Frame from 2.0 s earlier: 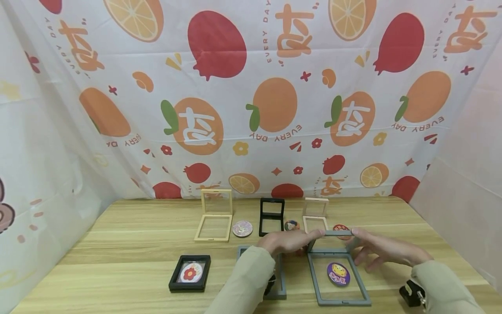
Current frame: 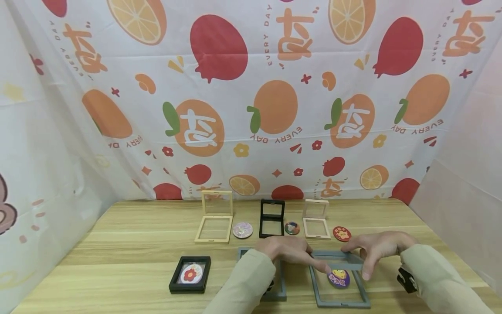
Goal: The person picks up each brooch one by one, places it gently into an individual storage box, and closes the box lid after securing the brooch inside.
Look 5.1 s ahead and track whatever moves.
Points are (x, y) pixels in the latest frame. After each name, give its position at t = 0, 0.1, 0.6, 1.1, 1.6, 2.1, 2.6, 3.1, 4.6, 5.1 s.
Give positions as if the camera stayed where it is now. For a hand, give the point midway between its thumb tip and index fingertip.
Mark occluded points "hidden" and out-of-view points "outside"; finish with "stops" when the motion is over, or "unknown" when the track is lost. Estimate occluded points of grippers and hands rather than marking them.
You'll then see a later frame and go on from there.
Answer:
left hand: (307, 264) (307, 264) (307, 267) (305, 272) (304, 276) (304, 279) (302, 285) (303, 286) (305, 292) (306, 297)
right hand: (338, 263) (337, 265) (338, 267) (338, 268) (339, 270) (337, 272) (338, 274) (337, 276) (336, 282) (336, 285)

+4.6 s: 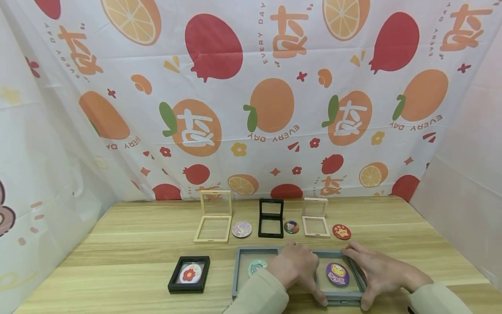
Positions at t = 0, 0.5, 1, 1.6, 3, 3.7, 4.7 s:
left hand: (304, 290) (305, 296) (305, 297) (307, 296) (308, 268) (273, 266) (236, 249)
right hand: (335, 280) (335, 283) (334, 284) (334, 284) (324, 258) (297, 240) (264, 232)

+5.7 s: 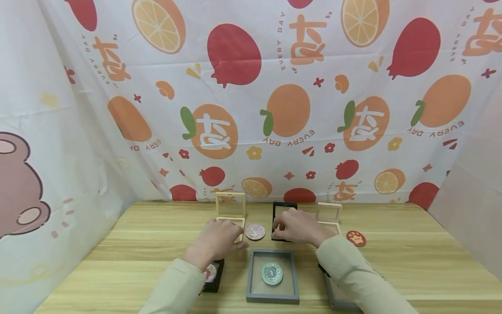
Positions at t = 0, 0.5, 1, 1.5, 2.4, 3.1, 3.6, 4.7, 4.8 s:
left hand: (229, 245) (219, 239) (215, 237) (213, 235) (198, 232) (199, 246) stops
right hand: (260, 235) (253, 235) (247, 237) (244, 236) (240, 235) (238, 234) (239, 237) (240, 244) (240, 242)

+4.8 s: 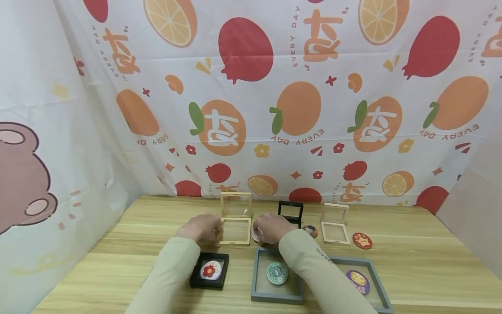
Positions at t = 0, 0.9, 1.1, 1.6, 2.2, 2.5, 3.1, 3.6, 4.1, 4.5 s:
pale pink round brooch: (257, 234) (256, 231) (255, 230) (250, 232) (245, 232) (241, 229) (239, 229) (237, 230) stops
right hand: (245, 241) (242, 234) (240, 233) (236, 236) (233, 235) (233, 232) (231, 234) (233, 235) (227, 229) (224, 230)

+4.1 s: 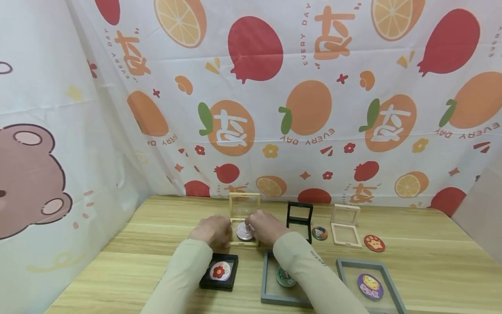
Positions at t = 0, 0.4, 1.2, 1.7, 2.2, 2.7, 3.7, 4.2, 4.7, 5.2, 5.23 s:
left hand: (211, 245) (211, 244) (216, 225) (214, 208) (217, 202) (217, 202) (219, 195) (218, 201) (219, 206) (221, 213) (222, 214)
right hand: (235, 229) (233, 230) (240, 221) (245, 217) (246, 210) (243, 208) (243, 204) (242, 201) (240, 207) (239, 213) (239, 214)

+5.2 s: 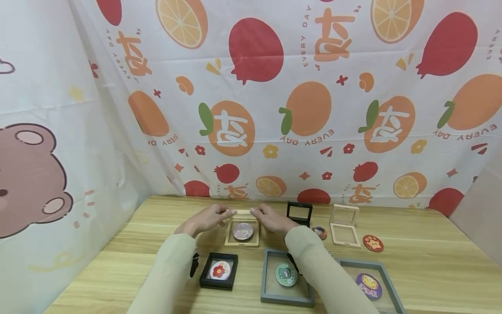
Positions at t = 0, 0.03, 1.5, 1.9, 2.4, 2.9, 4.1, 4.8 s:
left hand: (221, 213) (222, 214) (225, 222) (225, 223) unknown
right hand: (239, 213) (239, 214) (238, 224) (238, 225) (239, 224) (240, 233) (238, 232) (239, 239)

